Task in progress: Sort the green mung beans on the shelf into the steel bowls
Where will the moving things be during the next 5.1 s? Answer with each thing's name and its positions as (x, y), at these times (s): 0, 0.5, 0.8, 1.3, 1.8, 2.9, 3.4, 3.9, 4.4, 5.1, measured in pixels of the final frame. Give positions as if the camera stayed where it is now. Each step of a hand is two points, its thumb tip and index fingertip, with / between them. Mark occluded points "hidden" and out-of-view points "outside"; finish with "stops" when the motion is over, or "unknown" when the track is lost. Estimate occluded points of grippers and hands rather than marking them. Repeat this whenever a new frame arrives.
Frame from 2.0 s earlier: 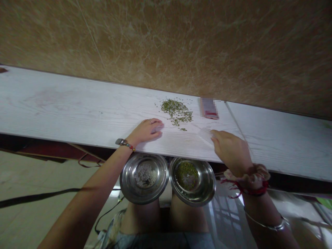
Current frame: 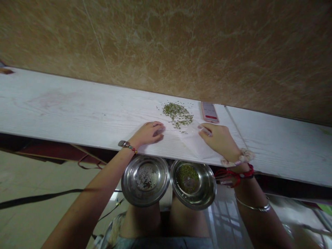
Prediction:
clear plastic scraper: (191, 131) (195, 132) (185, 128) (188, 127) (172, 128) (184, 122) (194, 134) (196, 136) (199, 142) (203, 146)
left hand: (162, 135)/(164, 129) (161, 134)/(164, 129) (156, 129)/(159, 126) (137, 124)/(138, 121) (136, 125)/(137, 122) (142, 131)/(146, 124) (153, 128)/(153, 125) stops
right hand: (201, 131)/(196, 130) (204, 131)/(200, 132) (193, 129)/(189, 132) (194, 127)/(190, 127) (181, 129)/(178, 133) (194, 122)/(188, 119) (205, 134)/(196, 135) (204, 134)/(195, 133) (212, 146)/(200, 144) (216, 150)/(206, 148)

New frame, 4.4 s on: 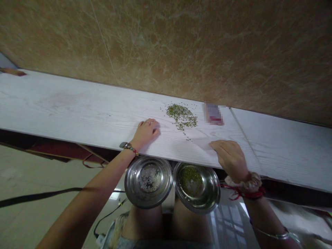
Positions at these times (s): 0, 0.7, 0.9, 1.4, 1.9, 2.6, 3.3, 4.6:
clear plastic scraper: (204, 145) (208, 149) (209, 146) (209, 147) (208, 149) (204, 144) (203, 146) (196, 147)
right hand: (218, 148)/(205, 146) (222, 153)/(211, 151) (223, 149)/(212, 146) (222, 151)/(213, 148) (220, 152)/(212, 149) (216, 147)/(207, 144) (214, 147)/(204, 145) (207, 147)/(198, 147)

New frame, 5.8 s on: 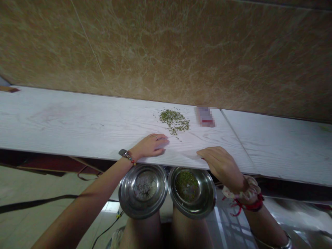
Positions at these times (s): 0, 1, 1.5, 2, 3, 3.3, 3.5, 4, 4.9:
clear plastic scraper: (191, 154) (198, 153) (190, 163) (192, 162) (190, 144) (188, 144) (187, 142) (187, 143) (184, 143)
left hand: (164, 150)/(167, 144) (163, 150)/(167, 145) (163, 150)/(167, 145) (163, 150)/(167, 145) (162, 146)/(164, 138) stops
right hand: (204, 155)/(196, 155) (207, 156)/(199, 152) (200, 166)/(193, 163) (202, 165)/(195, 161) (200, 144)/(193, 143) (198, 145)/(192, 144) (197, 143)/(191, 142) (196, 144)/(190, 142) (193, 144)/(187, 142)

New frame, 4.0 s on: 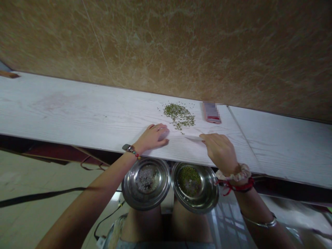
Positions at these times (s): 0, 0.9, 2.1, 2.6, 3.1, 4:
clear plastic scraper: (194, 138) (191, 138) (191, 141) (190, 141) (191, 145) (185, 143)
right hand: (204, 139)/(197, 138) (201, 139)/(194, 137) (202, 141)/(194, 140) (201, 141)/(193, 140) (202, 144)/(194, 145) (194, 145)/(188, 141)

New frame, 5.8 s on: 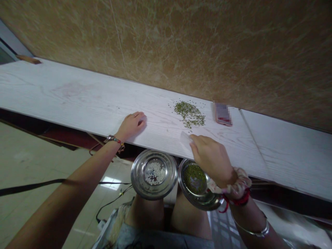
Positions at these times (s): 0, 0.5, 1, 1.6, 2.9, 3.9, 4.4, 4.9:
clear plastic scraper: (186, 140) (162, 145) (195, 138) (206, 149) (192, 182) (202, 133) stops
left hand: (143, 121)/(146, 117) (143, 122)/(145, 118) (143, 121)/(145, 117) (145, 119)/(145, 118) (148, 120)/(150, 117) (151, 118)/(151, 117) (165, 132)/(168, 126) (166, 133)/(169, 126)
right hand: (195, 143)/(189, 143) (168, 149)/(164, 149) (204, 142)/(197, 137) (219, 155)/(208, 150) (205, 198)/(191, 191) (211, 135)/(206, 132) stops

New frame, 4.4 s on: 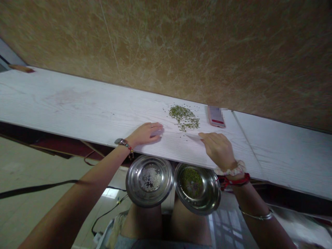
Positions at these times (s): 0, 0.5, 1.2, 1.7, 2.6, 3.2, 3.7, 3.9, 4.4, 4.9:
clear plastic scraper: (194, 138) (194, 137) (194, 136) (193, 136) (189, 145) (198, 149) (198, 156) (202, 164) (206, 135) (198, 133)
left hand: (159, 137)/(163, 130) (160, 138)/(163, 131) (160, 137)/(163, 130) (160, 137)/(163, 130) (160, 137)/(163, 130) (161, 138)/(167, 135) (168, 144)/(172, 135) (169, 145)/(173, 137) (170, 140)/(170, 129) (168, 135)/(167, 128)
right hand: (203, 139)/(197, 136) (204, 138)/(197, 136) (204, 138)/(198, 136) (201, 137)/(195, 136) (197, 142)/(190, 142) (209, 146)/(202, 147) (212, 158)/(202, 158) (214, 167)/(206, 166) (215, 136)/(208, 134) (207, 132)/(200, 131)

